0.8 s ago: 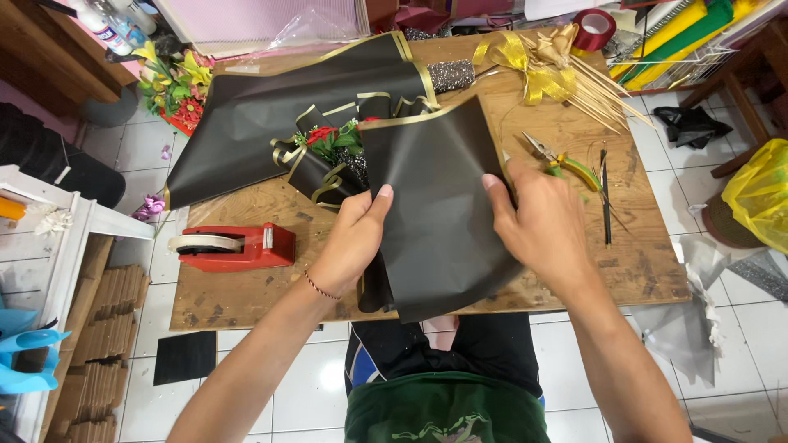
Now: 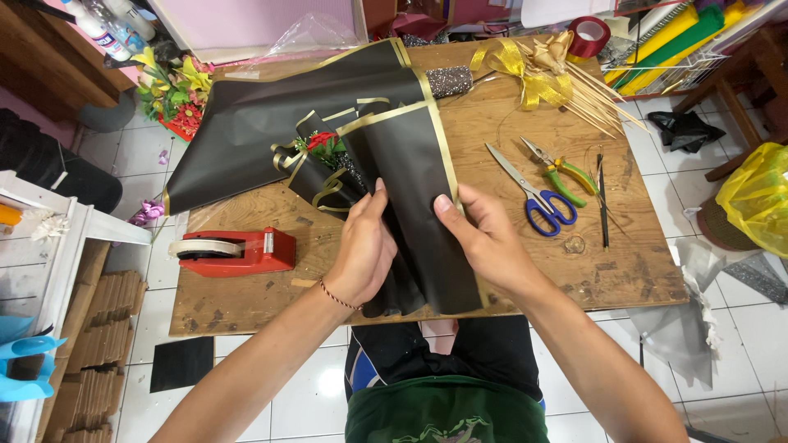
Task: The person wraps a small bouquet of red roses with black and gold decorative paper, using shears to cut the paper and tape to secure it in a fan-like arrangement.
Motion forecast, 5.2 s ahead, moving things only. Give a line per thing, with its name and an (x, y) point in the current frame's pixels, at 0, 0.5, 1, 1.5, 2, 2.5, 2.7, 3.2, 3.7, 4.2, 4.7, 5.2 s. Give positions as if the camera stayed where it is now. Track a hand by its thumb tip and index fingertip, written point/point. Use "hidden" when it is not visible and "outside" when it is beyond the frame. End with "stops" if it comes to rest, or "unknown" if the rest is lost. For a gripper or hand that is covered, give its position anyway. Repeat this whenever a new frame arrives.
black gold-edged wrapping paper sheet: (416, 207) (410, 213) (408, 214) (400, 210) (407, 214) (417, 222) (429, 211) (396, 224) (389, 225) (391, 227) (396, 228) (398, 230)
left hand: (393, 169)/(387, 175) (405, 188)/(417, 192) (391, 201)/(406, 206) (397, 206)/(411, 209) (403, 194)/(416, 201) (411, 207)/(422, 205) (371, 194)/(387, 189) (370, 220)/(363, 225) (385, 218)/(362, 224) (372, 213)/(365, 222) (391, 227)/(379, 210) (394, 229)/(379, 210)
right hand: (431, 191)/(420, 207) (422, 187)/(409, 196) (424, 205)/(443, 211) (417, 218)/(420, 219) (416, 214)/(432, 201) (413, 207)/(417, 216) (423, 187)/(424, 196) (399, 209)/(408, 221) (396, 206)/(396, 211) (400, 205)/(402, 207) (404, 203)/(407, 204) (408, 203)/(405, 208)

